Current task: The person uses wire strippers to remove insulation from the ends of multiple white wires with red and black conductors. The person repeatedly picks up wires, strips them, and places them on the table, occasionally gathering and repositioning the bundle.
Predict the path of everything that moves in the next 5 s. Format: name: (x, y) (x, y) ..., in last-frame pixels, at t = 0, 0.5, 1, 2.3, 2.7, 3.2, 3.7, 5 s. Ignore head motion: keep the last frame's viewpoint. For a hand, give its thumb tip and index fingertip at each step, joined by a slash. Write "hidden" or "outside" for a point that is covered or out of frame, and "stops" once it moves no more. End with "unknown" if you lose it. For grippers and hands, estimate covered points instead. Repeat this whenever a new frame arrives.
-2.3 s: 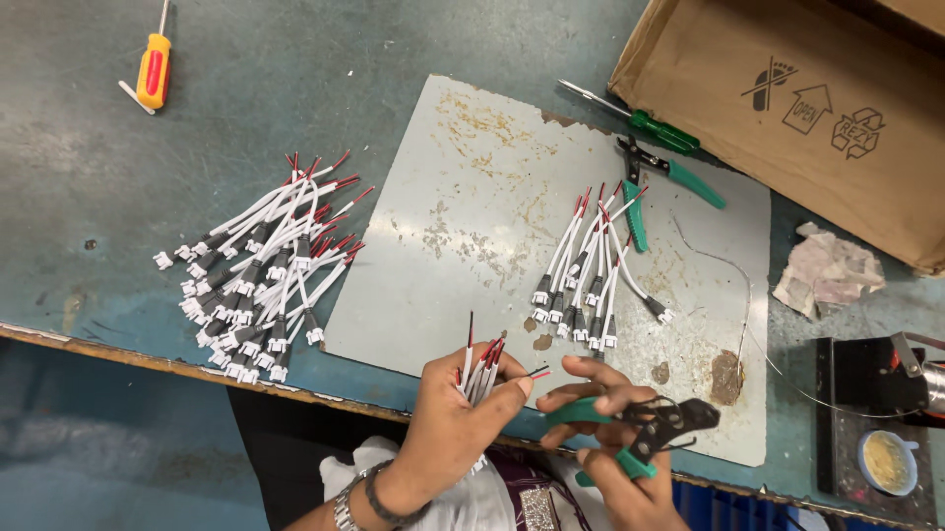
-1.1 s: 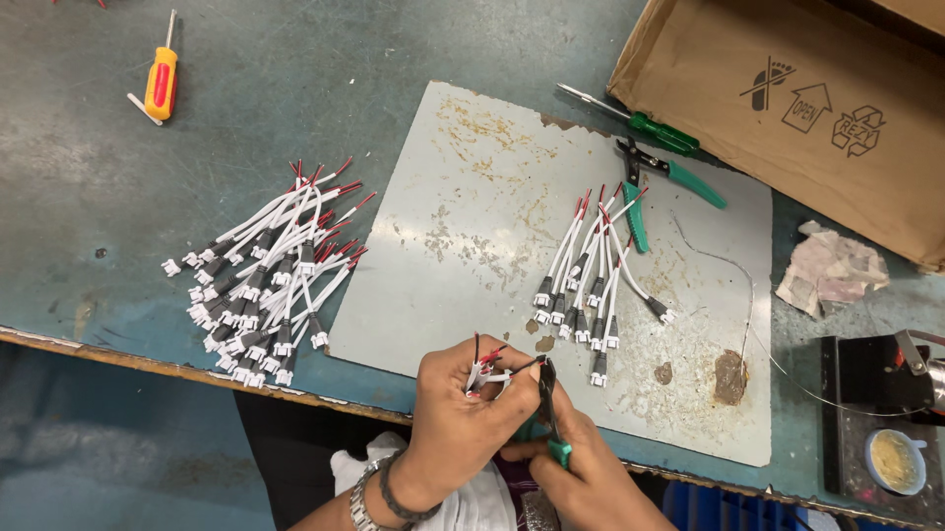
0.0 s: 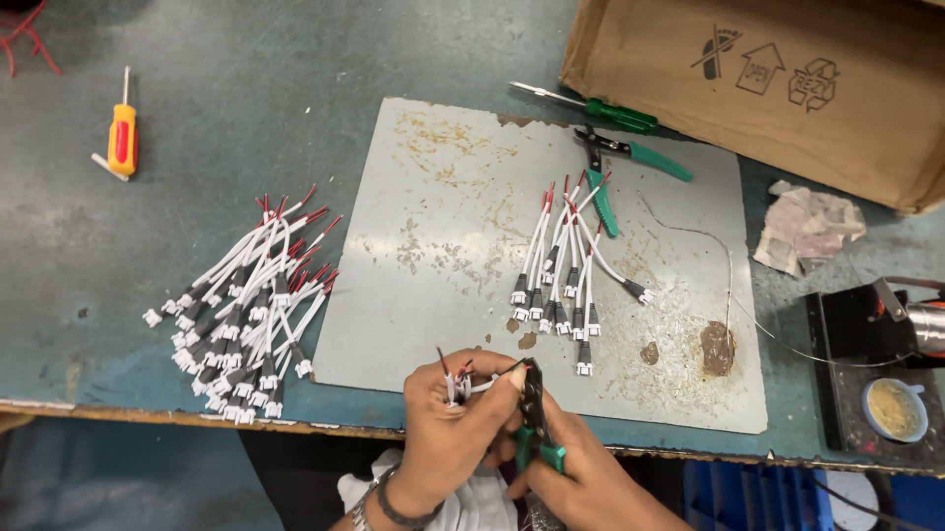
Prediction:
green-handled wire stripper: (533, 416) (540, 412) (545, 409) (547, 417) stops
small bundle of white wires: (464, 386) (472, 381) (479, 385) (471, 378) (483, 372) (489, 376) (491, 389) (491, 391)
left hand: (516, 377)/(523, 380) (522, 375)/(529, 367) (526, 374)/(526, 367) (523, 374)/(532, 379) (523, 369)/(529, 362) (532, 369)/(536, 374) (541, 387)/(545, 385) (538, 385)/(534, 386)
right hand: (535, 466)/(505, 383) (542, 483)/(512, 405) (554, 474)/(530, 373) (549, 477)/(515, 420) (556, 480)/(522, 420) (555, 486)/(517, 404) (561, 485)/(539, 385) (556, 459)/(540, 392)

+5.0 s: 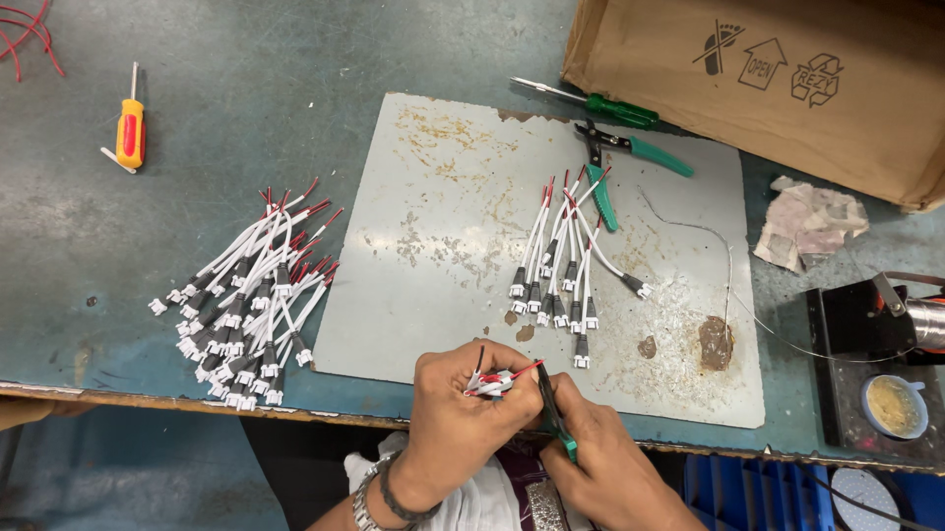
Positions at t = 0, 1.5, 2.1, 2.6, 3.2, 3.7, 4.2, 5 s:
left hand: (535, 377)/(532, 378) (537, 378)/(539, 359) (531, 389)/(532, 380) (533, 390)/(536, 385) (539, 380)/(538, 378) (535, 372)/(539, 365) (536, 359)/(533, 361) (539, 383)/(541, 375)
right hand: (553, 451)/(539, 385) (565, 477)/(536, 380) (576, 487)/(539, 384) (565, 471)/(525, 383) (564, 460)/(531, 390) (570, 472)/(529, 403) (570, 483)/(530, 413) (568, 472)/(534, 376)

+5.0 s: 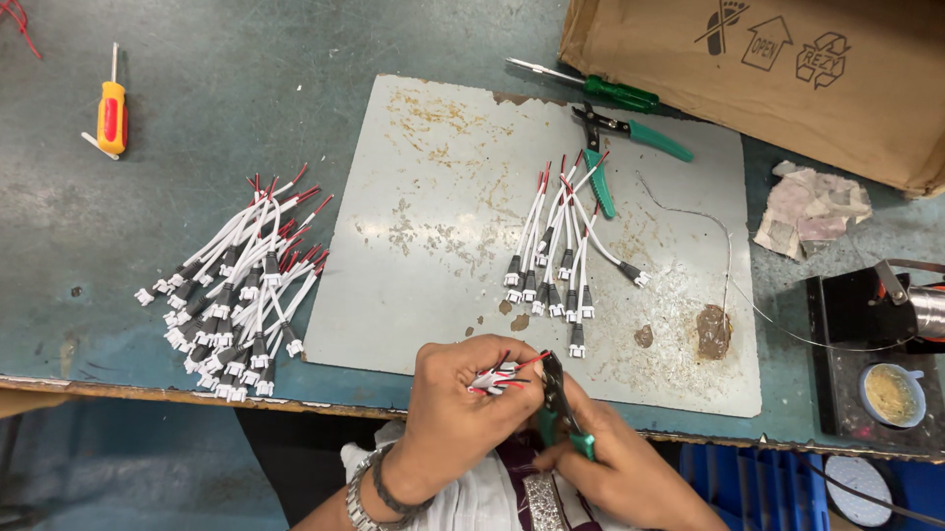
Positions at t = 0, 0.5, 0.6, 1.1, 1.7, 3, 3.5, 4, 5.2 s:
small bundle of white wires: (493, 379) (494, 376) (492, 376) (480, 373) (485, 368) (506, 390) (493, 374) (484, 380) (496, 346)
left hand: (533, 373)/(536, 364) (528, 378)/(537, 365) (527, 377)/(535, 363) (534, 371)/(546, 367) (530, 359)/(531, 354) (538, 381)/(534, 361) (525, 383)/(523, 365) (523, 380)/(531, 373) (526, 341)/(525, 347)
right hand: (563, 461)/(530, 365) (562, 444)/(550, 404) (566, 442)/(551, 407) (556, 462)/(519, 394) (574, 480)/(537, 423) (575, 466)/(532, 367) (566, 453)/(550, 412) (564, 458)/(532, 404) (549, 464)/(518, 390)

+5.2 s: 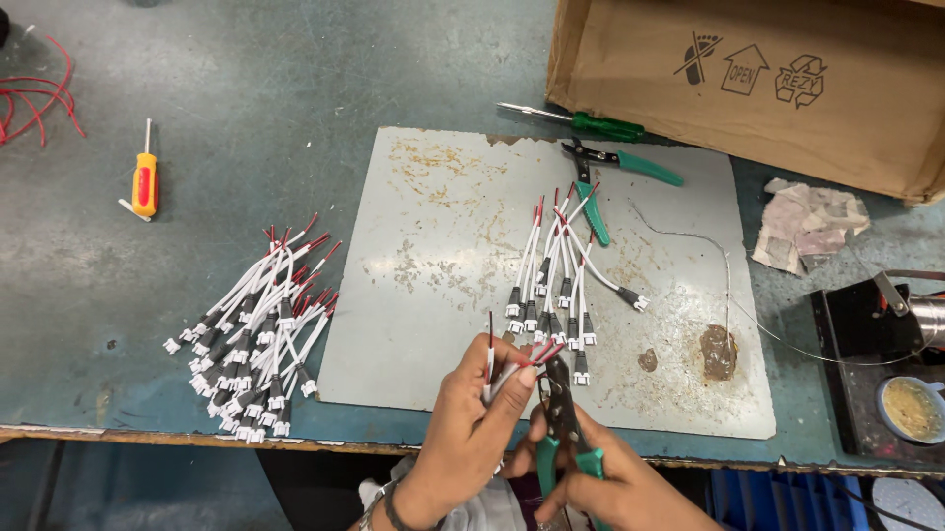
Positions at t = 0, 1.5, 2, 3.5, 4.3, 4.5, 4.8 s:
green-handled wire stripper: (563, 422) (571, 427) (555, 431) (552, 421) (575, 424) (655, 404) (631, 407)
small bundle of white wires: (501, 378) (505, 395) (491, 394) (506, 379) stops
right hand: (564, 495)/(530, 420) (568, 474)/(545, 403) (558, 478)/(522, 385) (560, 492)/(528, 389) (567, 479)/(545, 411) (593, 415)/(617, 387) (578, 409)/(596, 392)

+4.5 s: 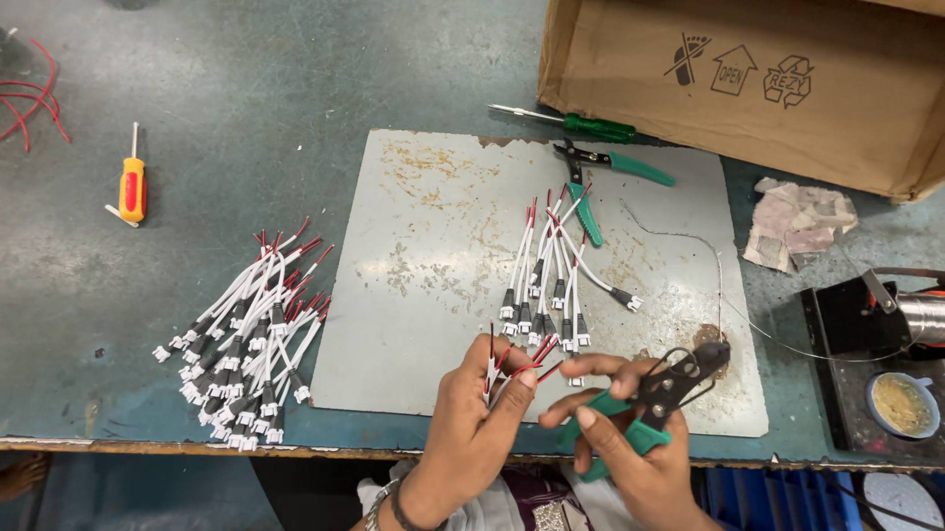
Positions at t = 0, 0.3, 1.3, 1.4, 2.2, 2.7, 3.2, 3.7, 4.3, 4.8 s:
green-handled wire stripper: (650, 404) (626, 407) (566, 420) (567, 420) (561, 415) (556, 414) (549, 417) (596, 413) (616, 406) (597, 400)
small bundle of white wires: (499, 381) (497, 380) (503, 416) (503, 416) (509, 412) (506, 410) (477, 378) (357, 329) (189, 240) (438, 305)
left hand: (528, 373)/(523, 372) (525, 375)/(525, 373) (538, 385)/(530, 377) (540, 386)/(532, 378) (545, 389)/(533, 374) (540, 387)/(531, 371) (515, 365)/(527, 367) (351, 290)/(397, 305) (192, 194)/(234, 201) (451, 303)/(469, 283)
right hand: (588, 415)/(612, 388) (573, 410)/(591, 392) (565, 483)/(540, 377) (565, 482)/(541, 378) (550, 451)/(536, 370) (552, 448)/(522, 382) (545, 475)/(518, 421) (584, 458)/(557, 409) (600, 452)/(578, 409) (584, 445)/(564, 399)

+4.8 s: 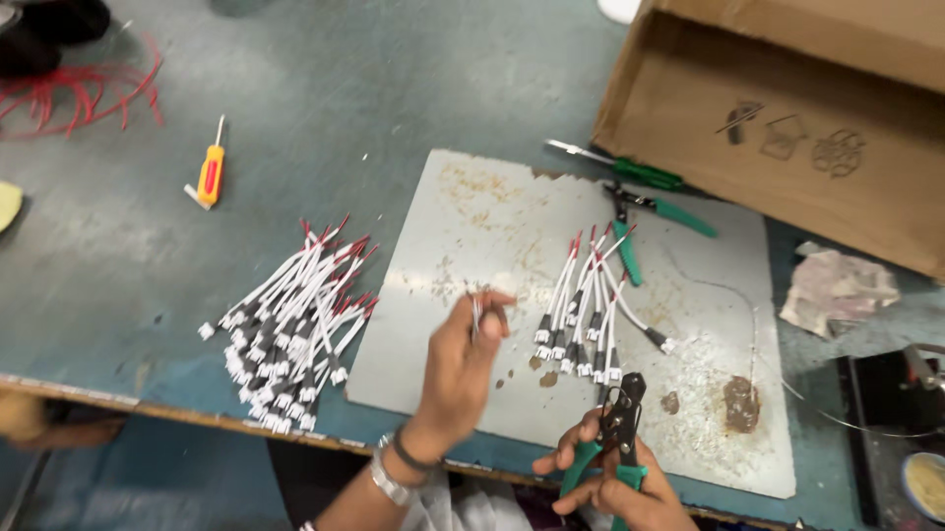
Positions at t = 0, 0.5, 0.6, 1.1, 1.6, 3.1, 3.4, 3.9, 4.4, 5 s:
green-handled wire stripper: (616, 438) (612, 424) (613, 426) (691, 450) (704, 412) (587, 460) (587, 453) (586, 453) (580, 448) (569, 452)
small bundle of white wires: (477, 320) (517, 348) (524, 361) (527, 417) (534, 419) (527, 420) (528, 422) (528, 420) (526, 415) (501, 407)
left hand: (491, 319)/(509, 303) (523, 347)/(536, 333) (537, 363)/(549, 361) (567, 408)/(571, 412) (561, 394)/(588, 413) (568, 413)/(567, 406) (571, 415)/(567, 402) (570, 412)/(569, 402) (569, 408)/(571, 404) (556, 398)/(566, 398)
right hand: (599, 482)/(582, 432) (590, 470)/(574, 414) (593, 477)/(576, 419) (631, 468)/(652, 420) (627, 418)/(667, 395) (575, 505)/(571, 403) (572, 502)/(570, 402) (573, 493)/(565, 393) (573, 487)/(559, 385) (555, 505)/(536, 442)

